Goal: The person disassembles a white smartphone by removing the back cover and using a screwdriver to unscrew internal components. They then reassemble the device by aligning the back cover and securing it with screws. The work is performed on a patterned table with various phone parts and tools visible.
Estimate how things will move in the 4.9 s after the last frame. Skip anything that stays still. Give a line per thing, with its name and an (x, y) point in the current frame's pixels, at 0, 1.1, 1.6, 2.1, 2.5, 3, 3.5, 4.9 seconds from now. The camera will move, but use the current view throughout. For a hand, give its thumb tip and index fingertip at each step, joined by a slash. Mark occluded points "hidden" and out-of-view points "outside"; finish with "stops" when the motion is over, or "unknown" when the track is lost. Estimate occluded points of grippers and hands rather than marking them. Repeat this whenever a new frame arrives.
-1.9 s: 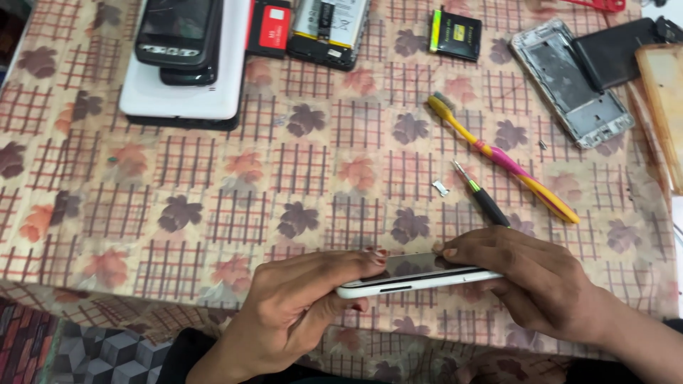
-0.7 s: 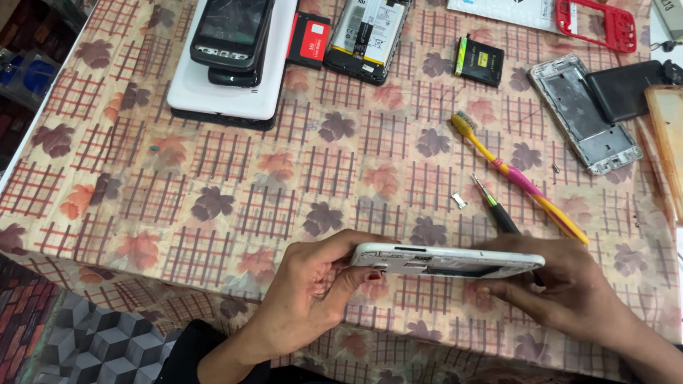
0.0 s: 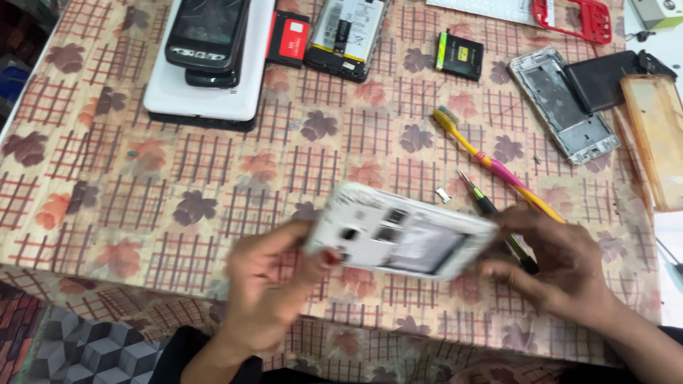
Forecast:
white smartphone: (400, 233) (399, 256) (400, 260) (419, 269) (420, 268) (421, 268) (421, 266) (398, 253)
black and green screwdriver: (497, 221) (657, 167) (626, 145) (670, 112) (670, 114) (671, 139) outside (507, 194)
silver metal phone frame: (562, 105) (562, 105) (562, 105) (562, 105) (559, 116) stops
left hand: (323, 258)/(335, 245) (378, 293)/(374, 210) (382, 329)/(390, 242) (402, 357)/(408, 247) (403, 354)/(410, 247) (404, 350)/(411, 247) (407, 347)/(409, 250) (414, 348)/(417, 286)
right hand: (491, 268)/(491, 235) (638, 161)/(648, 157) (582, 164)/(594, 149) (637, 117)/(656, 107) (641, 122)/(634, 118) (643, 153)/(647, 147) (662, 148)/(666, 129) (482, 211)/(565, 143)

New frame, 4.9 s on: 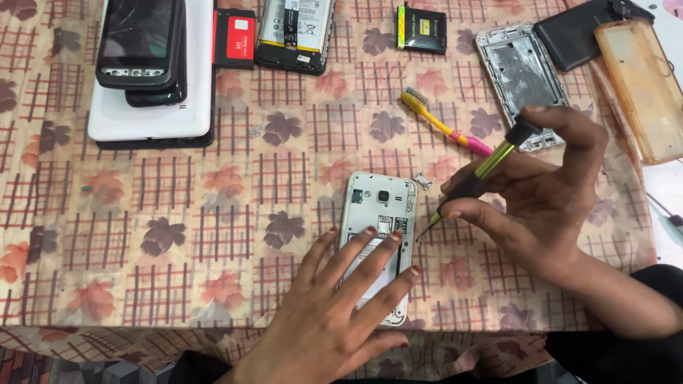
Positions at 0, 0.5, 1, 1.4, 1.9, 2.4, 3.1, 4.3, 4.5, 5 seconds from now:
black and green screwdriver: (475, 180) (462, 185) (460, 191) (458, 194) (464, 194) (462, 199) (464, 200) (442, 259) (454, 260) (450, 265)
left hand: (405, 347)/(402, 282) (406, 343)/(403, 283) (407, 344)/(400, 287) (406, 346)/(390, 269) (412, 344)/(391, 261) (409, 349)/(388, 265) (408, 350)/(392, 260) (407, 346)/(383, 254) stops
right hand: (456, 197)/(532, 114) (444, 207)/(508, 132) (441, 213)/(509, 142) (439, 220)/(513, 144) (443, 218)/(517, 139) (439, 227)/(513, 146) (440, 227)/(513, 147) (438, 278)/(464, 253) (440, 283)/(446, 267) (412, 271)/(450, 252)

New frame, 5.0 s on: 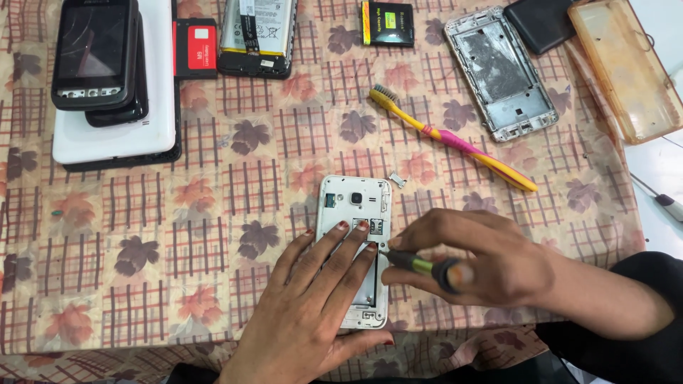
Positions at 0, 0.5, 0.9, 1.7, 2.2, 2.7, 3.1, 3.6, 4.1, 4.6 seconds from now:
white smartphone: (353, 252) (353, 252) (330, 222) (308, 208) (327, 231) (324, 224) (324, 226) (318, 223) (327, 233) (333, 236)
black and green screwdriver: (420, 266) (415, 244) (535, 65) (549, 40) (553, 60) (560, 55) (564, 52) (605, 22) (614, 131) hidden
silver metal phone frame: (501, 74) (501, 74) (501, 74) (475, 52) (483, 70) (525, 123) (514, 129) (535, 55) outside (536, 50)
left hand: (390, 345)/(363, 258) (390, 346)/(362, 256) (341, 295)/(322, 239) (305, 278)/(286, 256) (308, 300)/(303, 272) (302, 281)/(295, 252) (311, 280)/(290, 243) (300, 277)/(282, 267) (310, 293)/(286, 256) (318, 297)/(293, 246)
right hand: (386, 274)/(417, 253) (393, 272)/(418, 250) (514, 91)/(591, 25) (532, 48)/outside (567, 44)/outside (662, 23)/(640, 37) (500, 132)/(525, 70) (517, 113)/(568, 11) (631, 78)/(646, 101) (518, 91)/outside

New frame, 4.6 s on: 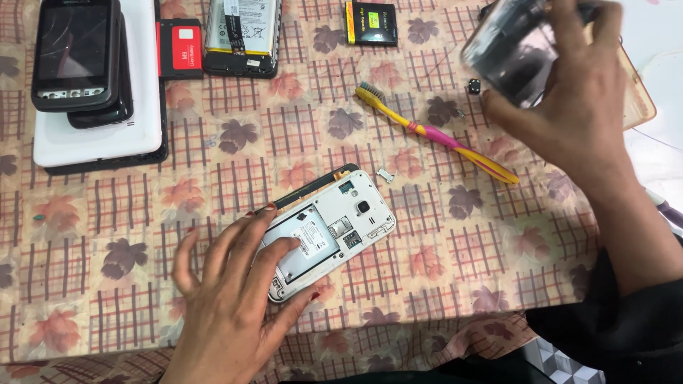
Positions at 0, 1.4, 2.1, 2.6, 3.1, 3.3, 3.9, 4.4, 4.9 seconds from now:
white smartphone: (323, 235) (325, 237) (302, 239) (254, 208) (278, 234) (298, 261) (314, 256) (321, 256) (297, 226)
black and green screwdriver: hidden (618, 65) (462, 169) (431, 228) (499, 140) (492, 127) (463, 162) (447, 187) (461, 173)
silver metal phone frame: (518, 48) (484, 100) stops
yellowed translucent phone case: (630, 91) (582, 69) (444, 152) (417, 215) (444, 213) stops
left hand: (309, 297)/(282, 247) (312, 296)/(280, 238) (279, 294)/(258, 245) (237, 263)/(224, 217) (244, 279)/(252, 239) (260, 298)/(275, 265) (244, 259)/(256, 238) (355, 354)/(305, 231) (345, 293)/(257, 200)
right hand: (502, 88)/outside (571, 85)/(583, 50) (443, 202)/(425, 187) (432, 277)/(408, 257) (499, 156)/(452, 124) (496, 154)/(476, 81) (455, 183)/(481, 99) (460, 203)/(452, 125) (459, 187)/(468, 108)

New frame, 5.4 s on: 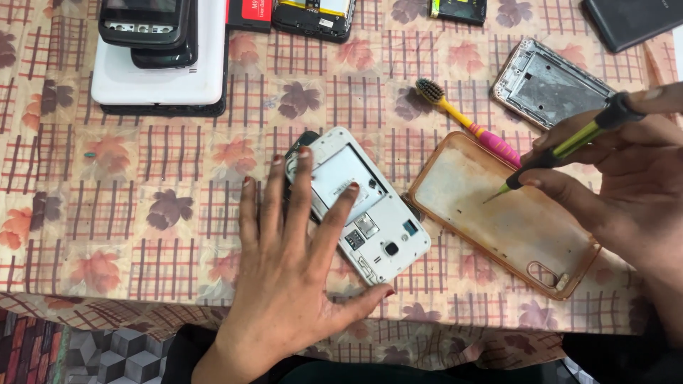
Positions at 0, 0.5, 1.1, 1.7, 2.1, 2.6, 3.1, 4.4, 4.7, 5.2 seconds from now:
white smartphone: (357, 207) (358, 222) (385, 234) (382, 236) (382, 234) (381, 233) (385, 233) (382, 228) stops
black and green screwdriver: (558, 151) (543, 169) (538, 176) (527, 193) (548, 194) (533, 266) (532, 251) (529, 250) (529, 247) (530, 242)
left hand: (384, 295)/(346, 187) (366, 317)/(351, 208) (384, 328)/(362, 215) (390, 334)/(348, 201) (388, 329)/(353, 202) (388, 331)/(352, 204) (403, 329)/(354, 208) (404, 325)/(347, 187) stops
right hand: (534, 173)/(562, 126) (530, 200)/(583, 118) (531, 196)/(597, 130) (512, 206)/(538, 165) (536, 217)/(598, 167) (535, 294)/(559, 243) (528, 283)/(588, 223) (549, 270)/(543, 221) (528, 272)/(592, 208) (545, 260)/(554, 212)

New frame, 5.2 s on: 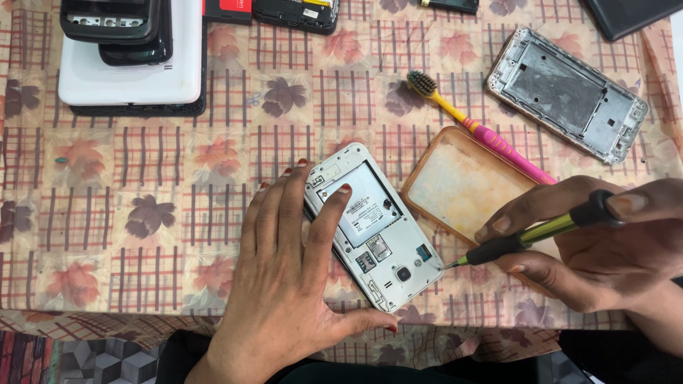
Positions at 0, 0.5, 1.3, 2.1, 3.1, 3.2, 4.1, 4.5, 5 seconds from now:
black and green screwdriver: (525, 238) (523, 271) (525, 312) (520, 285) (548, 198) (550, 201) (454, 283) (446, 283) (450, 319)
right hand: (540, 255)/(551, 207) (516, 288)/(502, 255) (475, 309)/(466, 272) (547, 315)/(480, 283) (545, 241)/(575, 160) (550, 246)/(588, 161) (444, 311)/(488, 231) (439, 311)/(477, 241) (499, 335)/(426, 311)

